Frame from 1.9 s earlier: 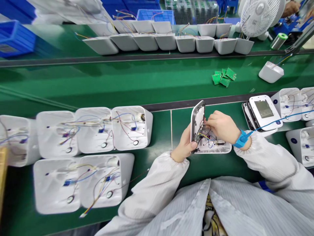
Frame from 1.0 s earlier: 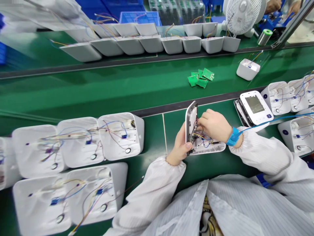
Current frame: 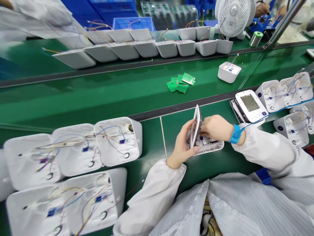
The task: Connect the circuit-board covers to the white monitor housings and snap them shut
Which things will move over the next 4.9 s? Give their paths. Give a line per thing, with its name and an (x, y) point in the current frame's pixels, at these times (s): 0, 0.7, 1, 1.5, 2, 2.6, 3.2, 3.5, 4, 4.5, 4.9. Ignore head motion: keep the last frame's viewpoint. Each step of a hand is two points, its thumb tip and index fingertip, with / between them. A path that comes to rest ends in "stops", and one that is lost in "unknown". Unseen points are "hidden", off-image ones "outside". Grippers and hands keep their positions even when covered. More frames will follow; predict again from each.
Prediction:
white display cover with circuit board: (195, 127) (209, 136) (209, 135) (200, 138) (204, 133) (206, 134) (210, 145) (210, 145) (210, 143) (216, 146) (218, 141)
white monitor housing: (207, 142) (211, 144) (211, 144) (201, 146) (205, 140) (207, 146) hidden hidden hidden (219, 153) (222, 149)
left hand: (199, 149)/(194, 120) (206, 158)/(209, 130) (209, 153)/(208, 125) (199, 123)/(187, 110) (197, 118)/(186, 112) (213, 133)/(200, 111) (219, 160)/(210, 132) (222, 160)/(211, 131) (223, 163)/(212, 128) (222, 162)/(210, 130) (223, 161)/(208, 131)
right hand: (200, 133)/(202, 135) (221, 114)/(217, 118) (221, 127)/(218, 132) (210, 139)/(208, 122) (209, 122)/(208, 113) (215, 123)/(219, 114) (202, 158)/(190, 136) (203, 158)/(193, 136) (205, 162)/(193, 139) (194, 149)/(184, 126) (195, 128)/(189, 113)

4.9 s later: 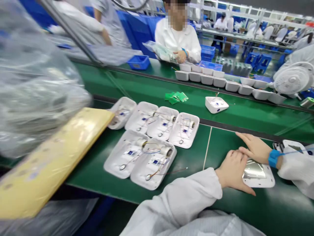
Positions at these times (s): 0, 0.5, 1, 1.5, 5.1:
white display cover with circuit board: (256, 172) (255, 171) (253, 166) (251, 160) (203, 99)
white monitor housing: (258, 182) (257, 180) (255, 176) (257, 153) (203, 103)
white display cover with circuit board: (294, 147) (294, 147) (294, 147) (294, 147) (231, 147)
left hand: (256, 197)/(246, 158) (258, 192)/(246, 150) (255, 192)/(246, 149) (247, 171)/(233, 137) unknown
right hand: (238, 149)/(235, 135) (239, 142)/(238, 134) (245, 137)/(244, 137) (256, 170)/(268, 141) (238, 121)/(232, 116)

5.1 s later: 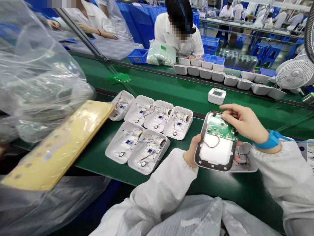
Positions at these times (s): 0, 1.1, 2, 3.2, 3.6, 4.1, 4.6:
white display cover with circuit board: (217, 141) (203, 132) (218, 142) hidden (220, 143) stops
right hand: (223, 116)/(220, 110) (227, 149)/(225, 149) (221, 152)/(221, 154) (219, 152)/(220, 154) (219, 154)/(220, 156) (219, 153)/(220, 155) (221, 152)/(220, 154)

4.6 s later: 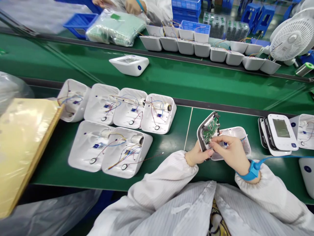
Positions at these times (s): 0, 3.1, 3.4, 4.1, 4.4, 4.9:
white display cover with circuit board: (209, 132) (214, 137) (215, 136) (219, 127) (215, 128) (218, 127)
right hand: (211, 143)/(210, 144) (221, 135)/(222, 119) (221, 136)/(229, 116) (239, 118)/(240, 111) (222, 131)/(223, 127) (223, 131)/(225, 131)

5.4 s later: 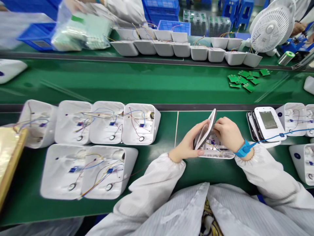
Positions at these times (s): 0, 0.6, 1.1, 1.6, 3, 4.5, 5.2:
white display cover with circuit board: (206, 130) (200, 132) (204, 131) (205, 128) hidden (218, 143) (216, 137)
white monitor housing: (217, 146) (217, 146) (217, 146) (217, 146) (217, 146) (225, 152) (216, 147)
left hand: (203, 155)/(209, 121) (203, 159)/(199, 120) (206, 159)/(204, 121) (200, 150)/(208, 126) unknown
right hand: (213, 129)/(214, 133) (207, 132)/(208, 135) (217, 130)/(216, 131) (213, 128)/(211, 130) (212, 129)/(213, 131) unknown

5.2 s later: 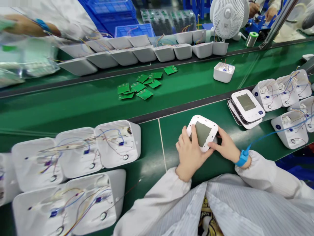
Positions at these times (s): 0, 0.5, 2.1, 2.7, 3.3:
white display cover with circuit board: (202, 132) (196, 141) (205, 133) (203, 139) (206, 137)
white monitor housing: (204, 142) (197, 148) (206, 144) (203, 146) (208, 145)
left hand: (212, 149)/(192, 127) (190, 116)/(178, 105) unknown
right hand: (210, 142)/(213, 124) (206, 141)/(203, 123) (208, 128)/(217, 132) (195, 152)/(183, 134) (182, 131)/(174, 113)

